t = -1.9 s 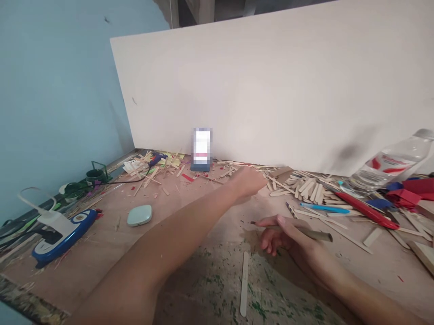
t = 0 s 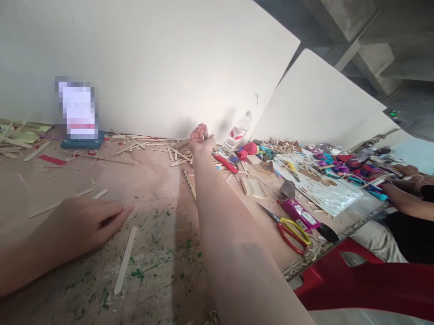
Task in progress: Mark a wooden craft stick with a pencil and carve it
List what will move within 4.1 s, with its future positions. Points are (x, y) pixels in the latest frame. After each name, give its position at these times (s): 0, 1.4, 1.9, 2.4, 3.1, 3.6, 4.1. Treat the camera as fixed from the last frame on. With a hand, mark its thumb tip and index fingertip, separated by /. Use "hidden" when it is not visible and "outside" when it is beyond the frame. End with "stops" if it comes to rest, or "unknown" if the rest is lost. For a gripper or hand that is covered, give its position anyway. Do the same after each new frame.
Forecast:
olive-handled carving knife: hidden hidden (136, 148) hidden hidden (129, 154) (160, 159)
left hand: (128, 212)/(107, 227) (131, 208)/(115, 226) (130, 210)/(117, 227) (131, 209)/(118, 228) (174, 232)/(162, 230) unknown

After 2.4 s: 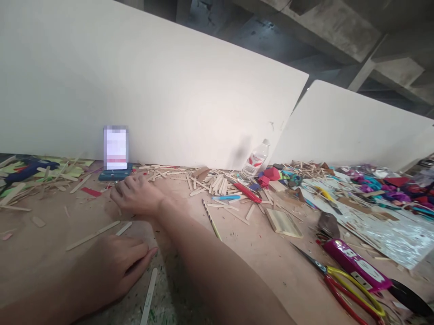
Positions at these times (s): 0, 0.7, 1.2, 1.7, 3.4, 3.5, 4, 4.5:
olive-handled carving knife: hidden hidden (150, 185) (180, 194) hidden (188, 240) (190, 246) (188, 249)
left hand: (151, 248)/(136, 270) (195, 281)/(180, 276) unknown
right hand: (122, 201)/(118, 192) (128, 195)/(124, 183) (138, 183)/(141, 174) (159, 187)/(161, 183) unknown

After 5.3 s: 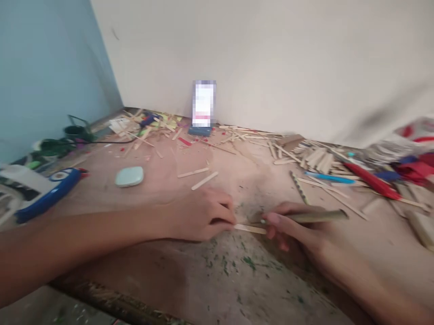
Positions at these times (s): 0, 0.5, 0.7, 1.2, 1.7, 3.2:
olive-handled carving knife: (302, 218) (297, 221) (293, 223) (290, 221) (290, 221) (298, 228)
right hand: (262, 214)/(268, 230) (259, 217)/(267, 231) (255, 216)/(264, 230) (251, 219)/(260, 229) (250, 218)/(259, 228) (256, 218)/(264, 235)

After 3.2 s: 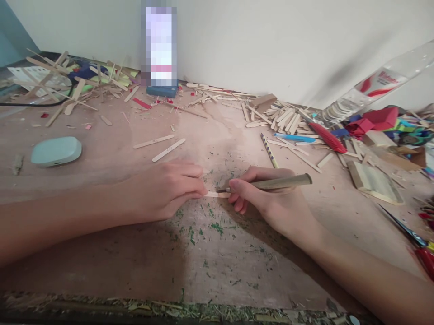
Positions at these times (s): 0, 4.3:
left hand: (201, 190)/(204, 201) (173, 41)/(161, 38)
right hand: (224, 181)/(233, 196) (234, 172)/(238, 188)

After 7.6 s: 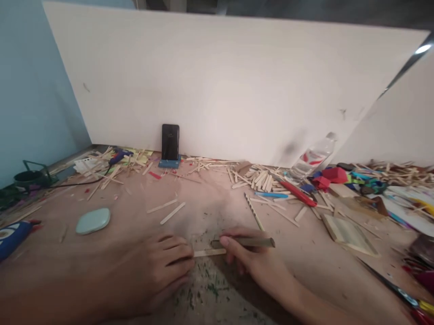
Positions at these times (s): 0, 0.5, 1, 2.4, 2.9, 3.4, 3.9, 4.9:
olive-handled carving knife: (244, 242) (233, 253) (240, 237) (231, 254) (231, 254) (231, 255) (232, 259) (230, 255)
wooden craft stick: (209, 253) (202, 262) (203, 266) stops
left hand: (186, 274)/(197, 273) (188, 310)/(201, 300) outside/(208, 280) (183, 323)/(205, 279) (183, 320)/(205, 278) stops
right hand: (217, 236)/(217, 246) (214, 251)/(205, 239) (222, 238)/(226, 237) (216, 257)/(213, 260) (216, 259)/(213, 261) stops

